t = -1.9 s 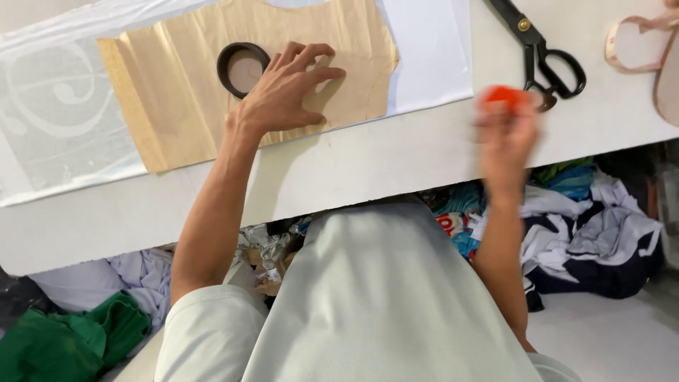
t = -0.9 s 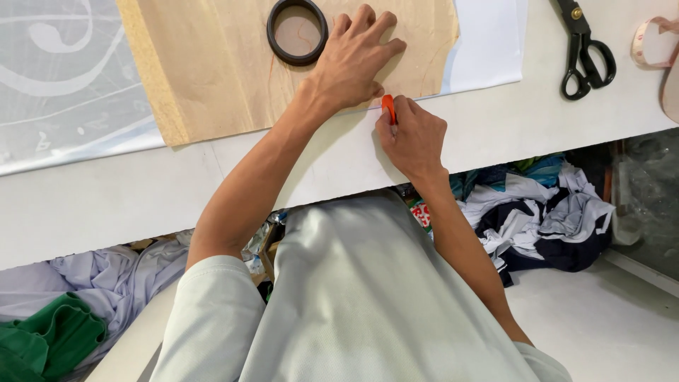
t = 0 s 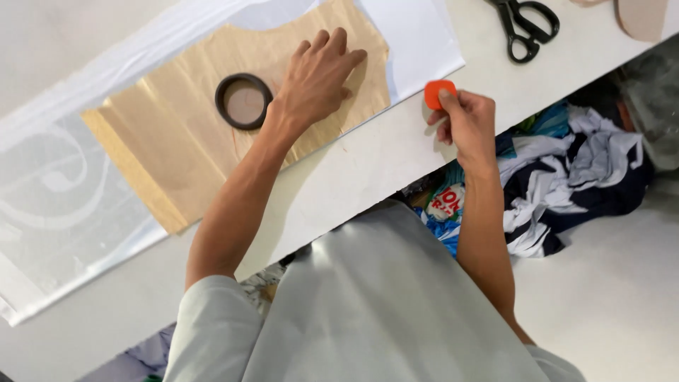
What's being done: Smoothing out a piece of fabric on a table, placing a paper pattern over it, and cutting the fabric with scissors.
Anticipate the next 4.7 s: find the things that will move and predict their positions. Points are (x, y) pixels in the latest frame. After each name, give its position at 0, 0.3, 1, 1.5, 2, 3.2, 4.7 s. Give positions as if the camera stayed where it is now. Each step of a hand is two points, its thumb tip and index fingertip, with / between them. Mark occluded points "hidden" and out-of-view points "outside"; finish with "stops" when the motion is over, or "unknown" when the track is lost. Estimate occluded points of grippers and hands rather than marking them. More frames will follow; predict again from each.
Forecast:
orange tailor's chalk: (439, 94) (410, 61) (396, 53) (455, 50) (529, 154) hidden (353, 232)
brown paper pattern: (236, 115) (236, 115) (236, 115) (236, 115) (228, 107) (219, 126) (201, 123)
curved cardboard template: (642, 17) (642, 17) (642, 17) hidden hidden hidden (355, 97)
left hand: (343, 90)/(355, 60) (347, 93)/(376, 52) (345, 87)/(379, 52) (342, 81)/(378, 51) (363, 61)/(378, 44) (235, 120)/(237, 118) (362, 228)/(354, 233)
right hand: (441, 89)/(432, 111) (414, 60)/(418, 85) (399, 59)/(419, 71) (458, 52)/(448, 64) (543, 144)/(552, 146) unknown

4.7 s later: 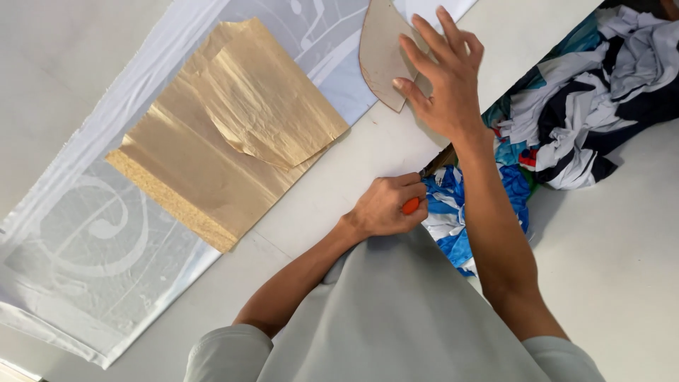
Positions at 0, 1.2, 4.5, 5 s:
curved cardboard template: (386, 55) (384, 67) (396, 70) (399, 70)
right hand: (393, 79)/(400, 47) (372, 93)/(392, 49) (371, 98)/(392, 45) (371, 98)/(392, 43)

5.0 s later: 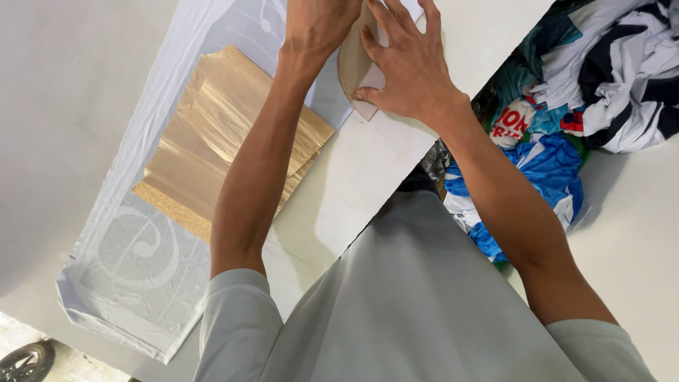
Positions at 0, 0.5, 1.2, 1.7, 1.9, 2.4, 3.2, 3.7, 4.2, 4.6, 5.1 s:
orange tailor's chalk: hidden (340, 12) (329, 38) (323, 58) (323, 66) (327, 86) (342, 112) (361, 126) (380, 159) (388, 152) (438, 89)
curved cardboard template: (361, 64) (359, 64) (360, 59) (359, 60) (358, 62) (359, 63) (359, 63) (361, 62) (392, 58) (401, 60) (450, 55)
right hand: (353, 92)/(365, 33) (353, 89)/(362, 28) (352, 87)/(361, 25) (351, 90)/(364, 32) (352, 90)/(364, 32) (351, 90)/(364, 30) (351, 91)/(366, 28) (350, 92)/(363, 28) (425, 81)/(441, 49) (410, 78)/(439, 41) (463, 66)/(487, 6)

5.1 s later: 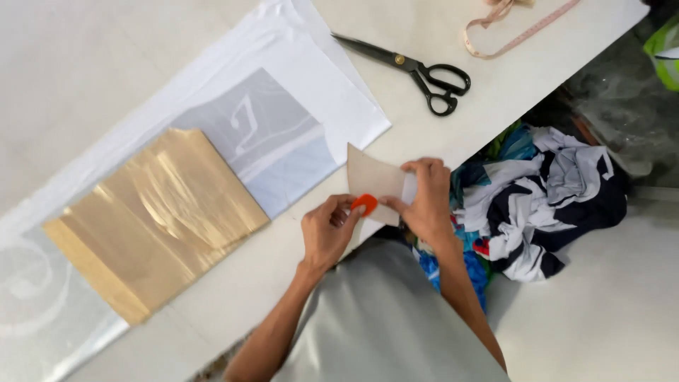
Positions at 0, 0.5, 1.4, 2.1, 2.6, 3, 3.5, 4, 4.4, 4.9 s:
orange tailor's chalk: (364, 205) (477, 125) (563, 38) stops
curved cardboard template: (377, 183) (479, 116) (555, 33) stops
black tailor's scissors: (408, 66) (408, 66) (406, 63) (449, 40) (425, 36) (407, 43) (394, 49) (381, 58) (375, 63) (367, 65)
left hand: (363, 200)/(354, 192) (462, 133)/(467, 117) (412, 202)/(415, 200) (405, 153)/(370, 154) (419, 128)/(376, 121) (418, 128)/(372, 118) stops
right hand: (385, 193)/(407, 159) (495, 117)/(516, 96) (447, 85)/(442, 74) (485, 51)/(456, 27) (473, 10)/(427, 21) (460, 14)/(417, 26) (447, 18)/(404, 30) (433, 24)/(391, 38) (427, 29)/(387, 42) (419, 27)/(379, 43)

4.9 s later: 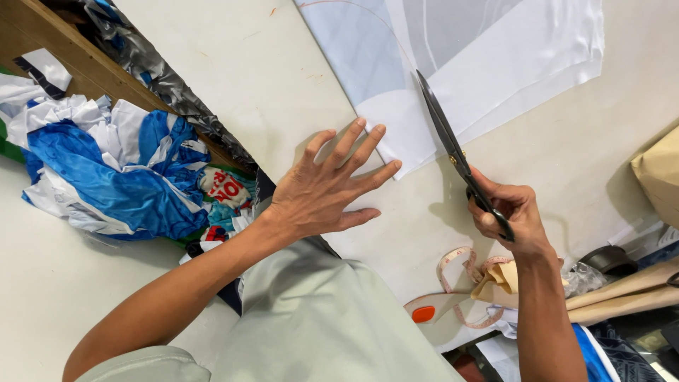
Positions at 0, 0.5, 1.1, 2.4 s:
black tailor's scissors: (459, 161) (462, 149) (458, 129) (465, 94)
left hand: (375, 212)/(402, 163) (377, 211)/(398, 159) (377, 210)/(397, 156) (377, 201)/(391, 152)
right hand: (481, 219)/(471, 172) (487, 209)/(474, 158) (482, 190)/(470, 138) (507, 157)/(486, 100)

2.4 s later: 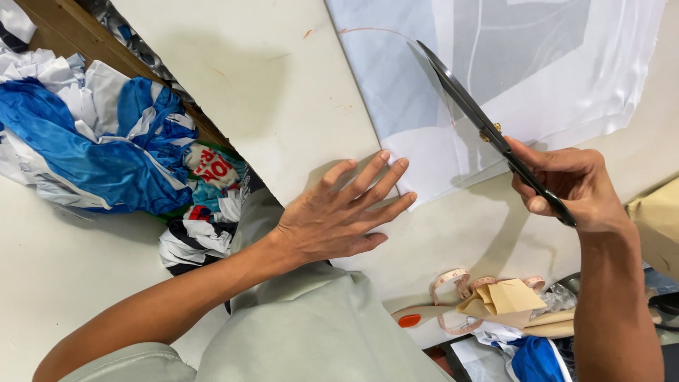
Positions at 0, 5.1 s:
black tailor's scissors: (492, 134) (512, 60)
left hand: (385, 229)/(411, 190) (377, 221)/(388, 196)
right hand: (526, 207)/(512, 143) (610, 122)/(527, 47)

